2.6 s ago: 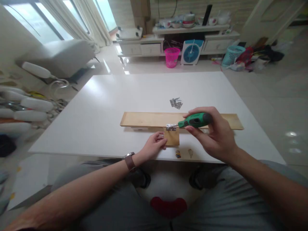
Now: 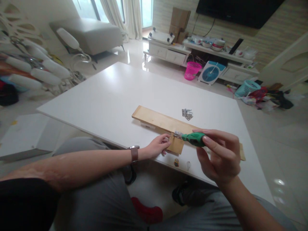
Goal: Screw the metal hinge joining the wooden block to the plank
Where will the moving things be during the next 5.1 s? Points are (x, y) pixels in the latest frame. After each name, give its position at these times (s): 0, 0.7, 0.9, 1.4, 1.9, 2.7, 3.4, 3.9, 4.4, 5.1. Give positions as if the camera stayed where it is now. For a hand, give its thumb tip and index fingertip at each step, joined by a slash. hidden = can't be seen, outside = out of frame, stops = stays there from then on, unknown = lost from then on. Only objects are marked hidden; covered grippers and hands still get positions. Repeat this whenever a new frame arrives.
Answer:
green-handled screwdriver: (192, 138) (190, 141) (189, 140) (190, 143) (187, 144) (184, 144) (186, 145) (184, 145) stops
right hand: (197, 145)/(204, 139) (192, 148)/(196, 145) (191, 148)/(196, 145) (191, 148)/(192, 151) (189, 149)/(190, 151) (190, 156)/(186, 154) (190, 155)/(187, 156) (191, 159)/(184, 153) (188, 160)/(183, 159) (187, 152)/(185, 158)

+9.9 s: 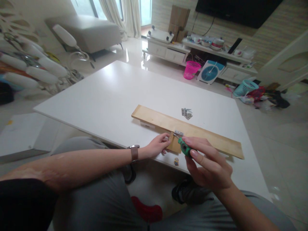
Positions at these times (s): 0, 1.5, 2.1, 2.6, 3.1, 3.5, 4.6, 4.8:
green-handled screwdriver: (183, 145) (184, 147) (186, 145) (184, 145) (184, 145) (190, 136) (195, 122) (196, 125)
left hand: (175, 142)/(173, 141) (175, 141)/(173, 140) (174, 141)/(174, 137) (173, 142)/(176, 138) (174, 142)/(178, 136) (174, 142)/(174, 141) stops
right hand: (188, 154)/(184, 156) (185, 152)/(188, 159) (186, 152)/(186, 154) (191, 154)/(192, 153) (190, 153)/(188, 157) (194, 144)/(204, 139) (195, 127)/(203, 119) (199, 130)/(201, 123)

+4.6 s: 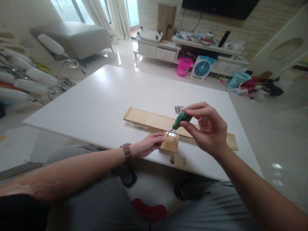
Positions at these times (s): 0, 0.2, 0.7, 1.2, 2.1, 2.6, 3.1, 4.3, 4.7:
green-handled screwdriver: (180, 119) (180, 123) (185, 127) (187, 125) stops
right hand: (181, 125)/(185, 116) (184, 127)/(183, 121) (185, 127)/(187, 126) (187, 128)/(188, 124) (185, 128)/(186, 119) (187, 128)/(183, 118) (186, 128)/(186, 123) stops

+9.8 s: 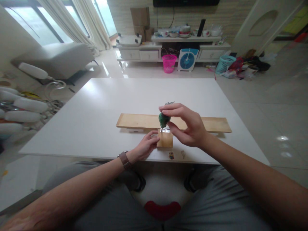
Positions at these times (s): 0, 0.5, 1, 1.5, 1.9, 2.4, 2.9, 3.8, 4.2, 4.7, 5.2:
right hand: (169, 124)/(162, 117) (167, 126)/(163, 120) (165, 126)/(166, 121) (162, 128)/(162, 122) (168, 125)/(158, 119) (163, 127)/(158, 123) (161, 125)/(161, 121) (166, 125)/(157, 117) (168, 122)/(155, 113) (163, 126)/(158, 120) (164, 127)/(161, 118)

